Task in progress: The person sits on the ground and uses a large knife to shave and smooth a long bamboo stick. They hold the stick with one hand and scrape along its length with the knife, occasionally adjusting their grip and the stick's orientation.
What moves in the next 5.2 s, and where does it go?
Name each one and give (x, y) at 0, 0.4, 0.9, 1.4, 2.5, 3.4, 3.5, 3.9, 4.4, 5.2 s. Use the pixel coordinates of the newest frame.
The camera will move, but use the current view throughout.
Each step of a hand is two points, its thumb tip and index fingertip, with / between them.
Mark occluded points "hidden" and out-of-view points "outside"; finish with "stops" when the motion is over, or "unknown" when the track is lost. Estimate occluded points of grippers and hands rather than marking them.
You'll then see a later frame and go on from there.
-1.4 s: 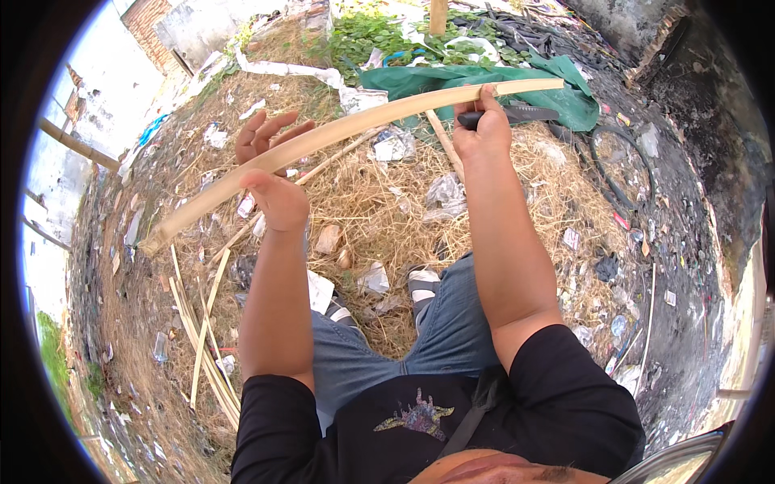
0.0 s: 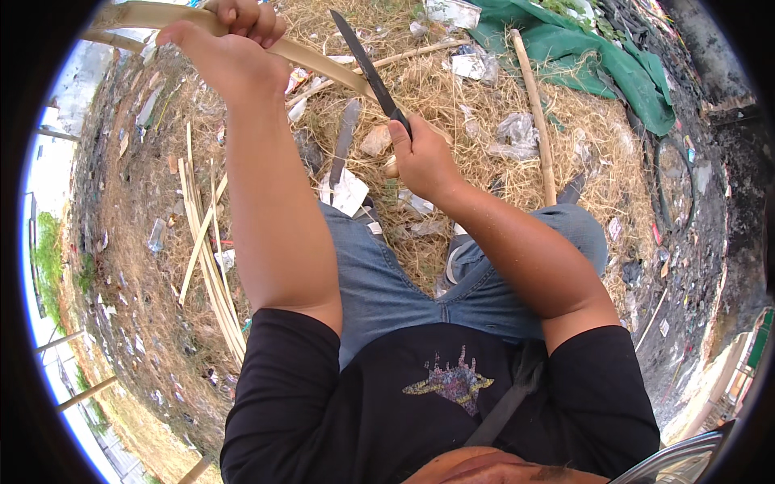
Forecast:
long flat bamboo strip: (294, 52) (297, 52) (332, 57) (395, 51) (379, 42) (399, 47) (407, 46) (374, 38) (357, 43) (367, 44)
large knife with black handle: (374, 79) (405, 107) (397, 91) (424, 98) (417, 88) (426, 94) (430, 94) (416, 87) (418, 110) (414, 109)
left hand: (145, 50)/(233, 21) (142, 45)/(230, 26) (145, 28)/(234, 14) outside outside outside outside outside outside outside
right hand: (393, 126)/(400, 136) (407, 130)/(413, 142) (403, 119)/(404, 133) (425, 121)/(421, 131) (420, 119)/(419, 129) (429, 118)/(425, 125) (427, 117)/(427, 130) (424, 126)/(421, 140) (430, 139)/(429, 154) (420, 145)/(419, 158)

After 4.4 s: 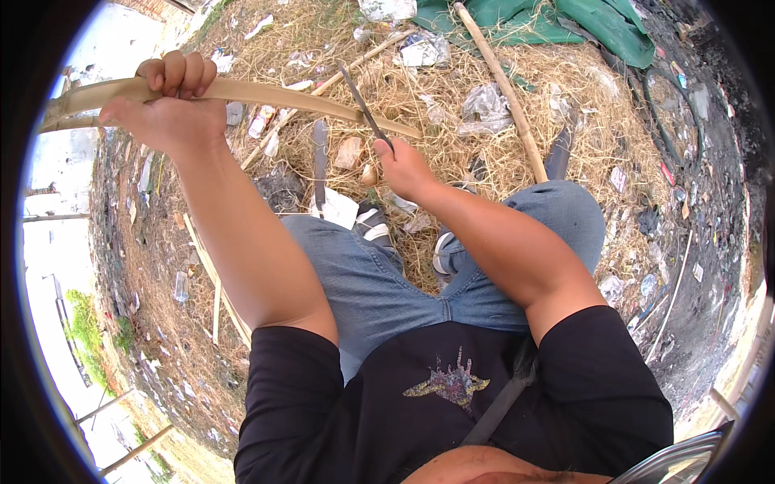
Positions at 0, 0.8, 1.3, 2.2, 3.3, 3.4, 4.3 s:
large knife with black handle: (368, 115) (362, 115) (379, 134) (365, 79) (341, 89) (343, 87) (344, 95)
left hand: (102, 103)/(170, 75) (95, 116)/(166, 74) (100, 107)/(169, 64) (95, 70)/(157, 64) (85, 123)/(141, 109) (84, 113)/(142, 99) (87, 101)/(146, 89)
right hand: (385, 140)/(392, 153) (375, 149)/(383, 160) (382, 160)/(393, 167) (378, 111)/(376, 132) (370, 120)/(378, 146) (371, 119)/(377, 145) (370, 130)/(371, 147)

